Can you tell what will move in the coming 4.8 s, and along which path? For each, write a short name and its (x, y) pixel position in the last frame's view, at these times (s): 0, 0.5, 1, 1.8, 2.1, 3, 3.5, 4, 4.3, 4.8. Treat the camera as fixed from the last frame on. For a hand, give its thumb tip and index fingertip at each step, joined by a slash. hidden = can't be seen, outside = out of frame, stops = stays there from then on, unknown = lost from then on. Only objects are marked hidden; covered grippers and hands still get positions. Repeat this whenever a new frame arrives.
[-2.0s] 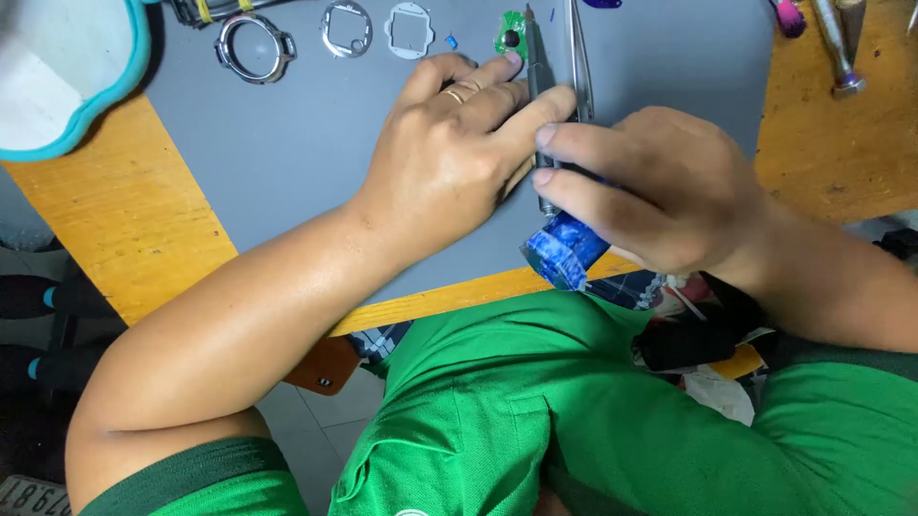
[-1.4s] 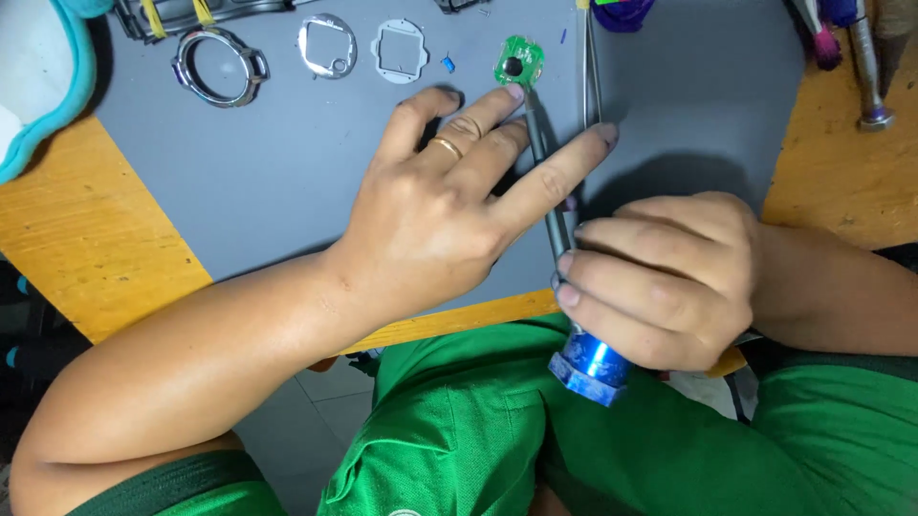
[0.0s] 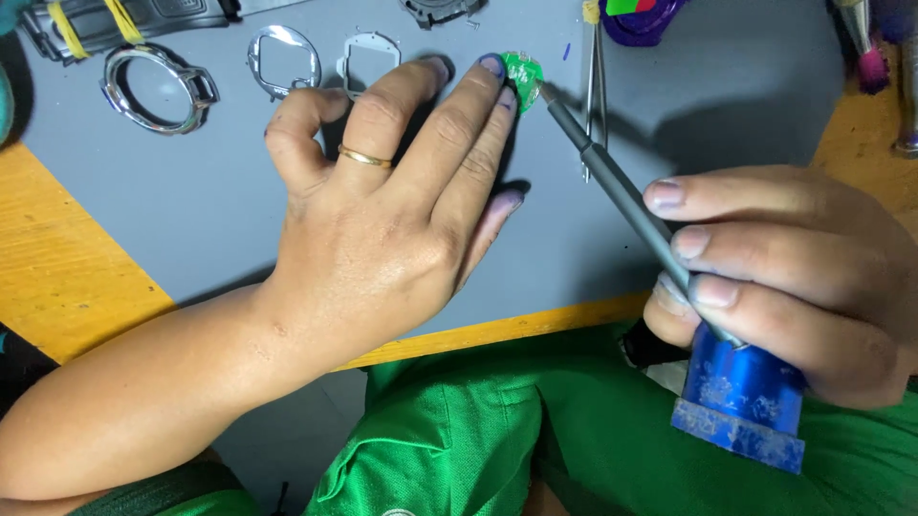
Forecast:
blue hexagonal-ended cylinder tool: (743, 387) (743, 395) (725, 418) (684, 427) (677, 425) (649, 435) (646, 438) (640, 438) (609, 450) (618, 384)
dark gray precision screwdriver: (630, 205) (623, 215) (615, 227) (603, 234) (598, 234) (584, 240) (583, 245) (577, 244) (560, 272) (561, 337)
small green circuit board: (519, 80) (512, 101) (527, 100) (528, 105) (527, 106) (521, 116) (517, 117) (512, 123) (506, 165) (512, 232)
left hand: (517, 169)/(499, 99) (514, 193)/(480, 151) (479, 163)/(516, 113) (478, 169)/(515, 116) (481, 172)/(517, 118) (479, 180)/(510, 127) (487, 177)/(508, 129) (486, 199)/(510, 146) (503, 256)/(581, 205) (502, 271)/(550, 261)
right hand: (646, 271)/(714, 286) (648, 283)/(711, 293) (640, 318)/(692, 319) (620, 343)/(666, 337) (617, 339)/(656, 336) (604, 350)/(630, 347) (601, 350)/(623, 349) (593, 355)/(616, 351) (571, 382)/(584, 354) (563, 390)/(636, 343)

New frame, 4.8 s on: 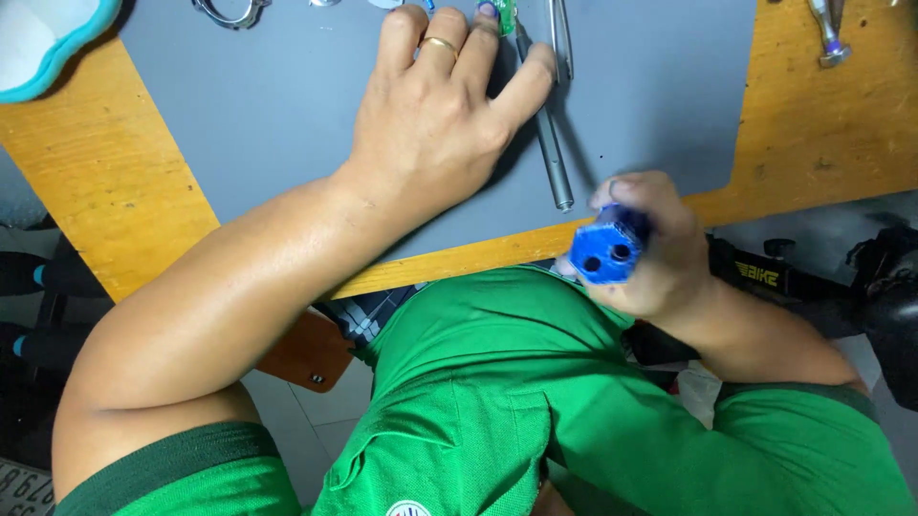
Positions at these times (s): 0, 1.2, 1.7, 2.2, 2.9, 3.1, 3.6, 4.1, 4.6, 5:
blue hexagonal-ended cylinder tool: (610, 247) (577, 261) (577, 261) (578, 258) (619, 297) (617, 305) (610, 344) (563, 227) (575, 287) (557, 279)
dark gray precision screwdriver: (546, 129) (545, 123) (543, 126) (541, 122) (541, 126) (543, 127) (541, 117) (543, 105) (542, 122) (529, 123)
small green circuit board: (501, 14) outside outside (502, 1) (504, 0) (506, 2) outside outside (500, 9) (497, 10)
left hand: (495, 56)/(531, 48) (502, 70)/(549, 54) (499, 66)/(548, 54) (510, 68)/(547, 54) (502, 63)/(540, 53) (508, 61)/(542, 53) (501, 60)/(540, 51) (499, 42)/(553, 34) (472, 67)/(496, 41) (491, 91)/(502, 46)
right hand: (562, 273)/(619, 193) (550, 283)/(581, 209) (554, 282)/(584, 209) (559, 281)/(582, 206) (609, 293)/(618, 239) (602, 299)/(617, 249) (617, 305)/(613, 286) (548, 227)/(582, 163) (539, 234)/(574, 234) (528, 226)/(554, 223)

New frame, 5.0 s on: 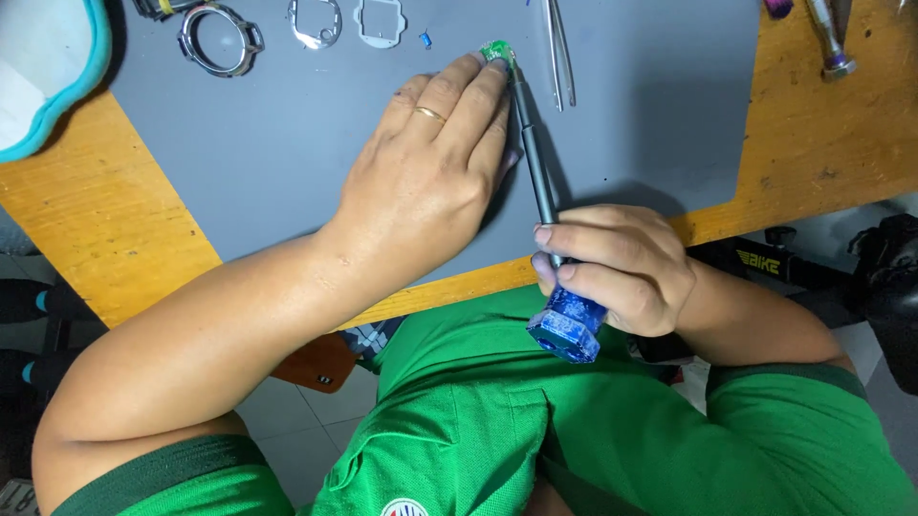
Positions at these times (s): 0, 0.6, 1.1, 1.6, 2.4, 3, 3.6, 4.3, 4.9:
blue hexagonal-ended cylinder tool: (569, 322) (568, 318) (570, 319) (573, 314) (593, 323) (715, 471) (623, 350) (585, 297) (559, 298)
dark gray precision screwdriver: (535, 166) (542, 174) (543, 174) (545, 180) (550, 184) (568, 206) (562, 200) (539, 206) (535, 206)
small green circuit board: (498, 54) (497, 53) (498, 50) (496, 52) (497, 53) (523, 86) (511, 77) (500, 71) (496, 69)
left hand: (495, 135)/(504, 87) (514, 139)/(544, 98) (517, 131)/(545, 83) (526, 134)/(548, 88) (531, 125)/(537, 98) (567, 150)/(564, 120) (535, 150)/(558, 130) (526, 155)/(540, 134) (524, 153)/(540, 127)
right hand: (538, 268)/(565, 268) (537, 262)/(566, 262) (539, 269)/(569, 268) (539, 265)/(568, 264) (551, 277)/(588, 273) (646, 470)/(727, 459) (613, 330)/(618, 296) (545, 310)/(580, 246) (551, 277)/(555, 250)

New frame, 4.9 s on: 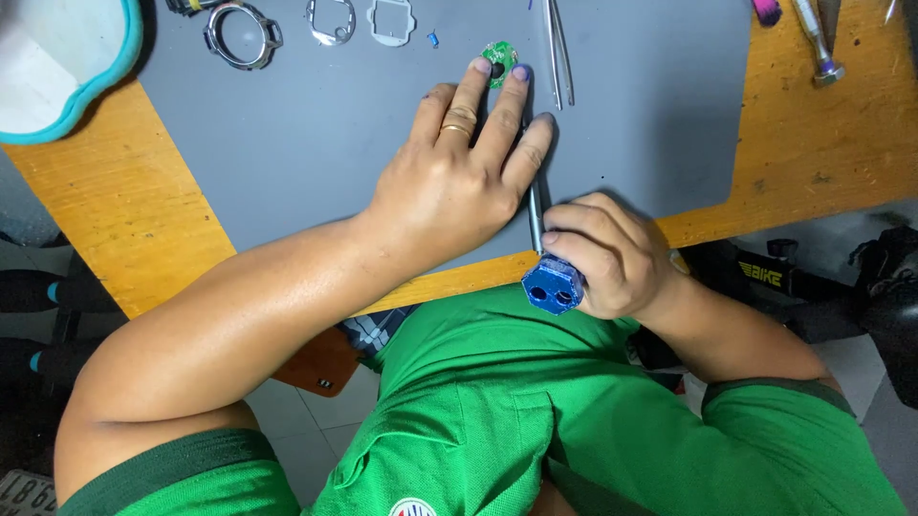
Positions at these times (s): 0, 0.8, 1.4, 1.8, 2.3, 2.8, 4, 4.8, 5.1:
blue hexagonal-ended cylinder tool: (555, 282) (545, 280) (546, 280) (565, 281) (630, 283) (596, 219) (619, 406) (569, 289) (584, 278)
dark gray precision screwdriver: (534, 193) (530, 178) (533, 174) (535, 179) (564, 185) (560, 181) (529, 180) (520, 159) (526, 159)
small green circuit board: (499, 63) (500, 55) (503, 52) (502, 55) (505, 72) (504, 62) (495, 55) (499, 42) (495, 36)
left hand: (524, 142)/(540, 119) (520, 141)/(550, 105) (522, 134)/(553, 102) (524, 130)/(538, 105) (539, 134)/(549, 109) (548, 126)/(546, 105) (510, 124)/(529, 108) (486, 95)/(522, 84) (506, 101)/(529, 78)
right hand: (549, 262)/(552, 236) (519, 247)/(535, 227) (525, 244)/(537, 225) (531, 260)/(548, 226) (582, 291)/(626, 228) (594, 241)/(616, 183) (613, 402)/(627, 393) (580, 319)/(573, 239) (555, 239)/(570, 206)

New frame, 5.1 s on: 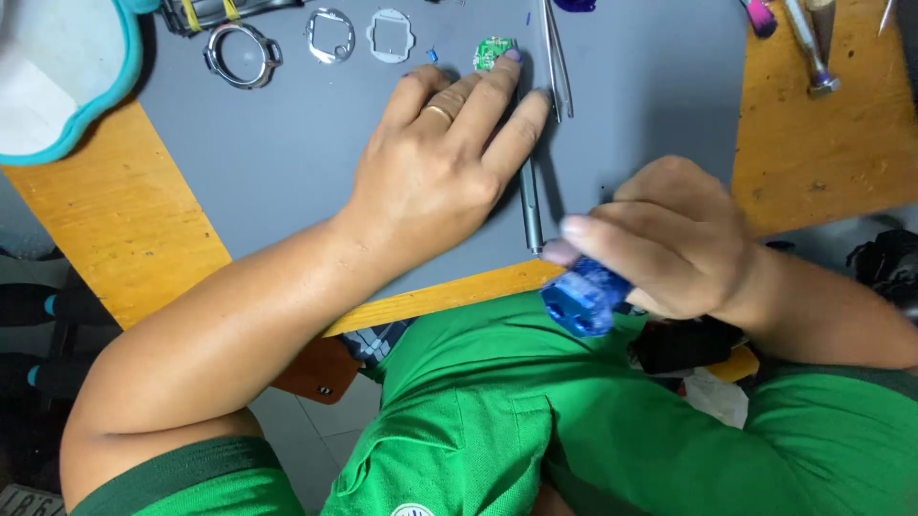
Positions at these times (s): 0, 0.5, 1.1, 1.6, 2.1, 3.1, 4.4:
blue hexagonal-ended cylinder tool: (588, 294) (538, 252) (545, 220) (543, 215) (593, 282) (573, 296) (636, 398)
dark gray precision screwdriver: (528, 175) (513, 151) (505, 112) (503, 107) (500, 131) (526, 148) (513, 154)
small green circuit board: (495, 54) (476, 28) (479, 23) (477, 15) (471, 35) (491, 86) (492, 76)
left hand: (507, 118)/(530, 94) (497, 106)/(530, 75) (491, 81)/(470, 67) (472, 64)/(469, 79) (471, 77)/(492, 61) (458, 130)/(480, 125) (456, 136)/(498, 93)
right hand: (557, 254)/(573, 222) (516, 219)/(522, 212) (525, 190)/(531, 188) (526, 181)/(528, 185) (530, 249)/(566, 221) (553, 352)/(585, 243) (579, 412)/(631, 345)

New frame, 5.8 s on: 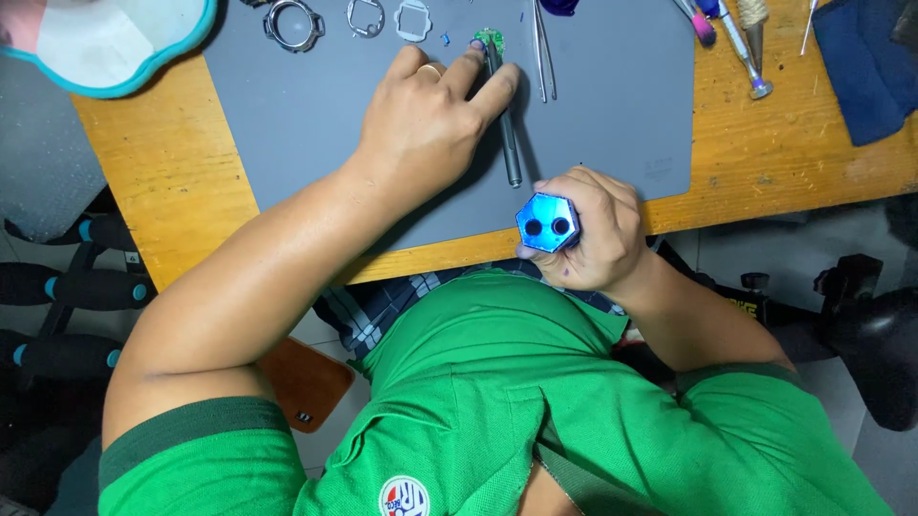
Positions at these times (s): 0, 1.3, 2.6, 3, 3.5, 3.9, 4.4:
blue hexagonal-ended cylinder tool: (548, 224) (553, 211) (528, 247) (544, 216) (533, 206) stops
dark gray precision screwdriver: (505, 122) (504, 115) (502, 102) stops
left hand: (465, 95)/(503, 69) (464, 86)/(500, 64) (462, 76)/(502, 56) (472, 87)/(510, 76) (467, 77)/(514, 68) stops
right hand: (519, 255)/(545, 183) (523, 243)/(552, 171) (517, 265)/(530, 203) (518, 240)/(543, 169) (512, 207)/(532, 162) (512, 196)/(533, 160) (514, 200)/(531, 162)

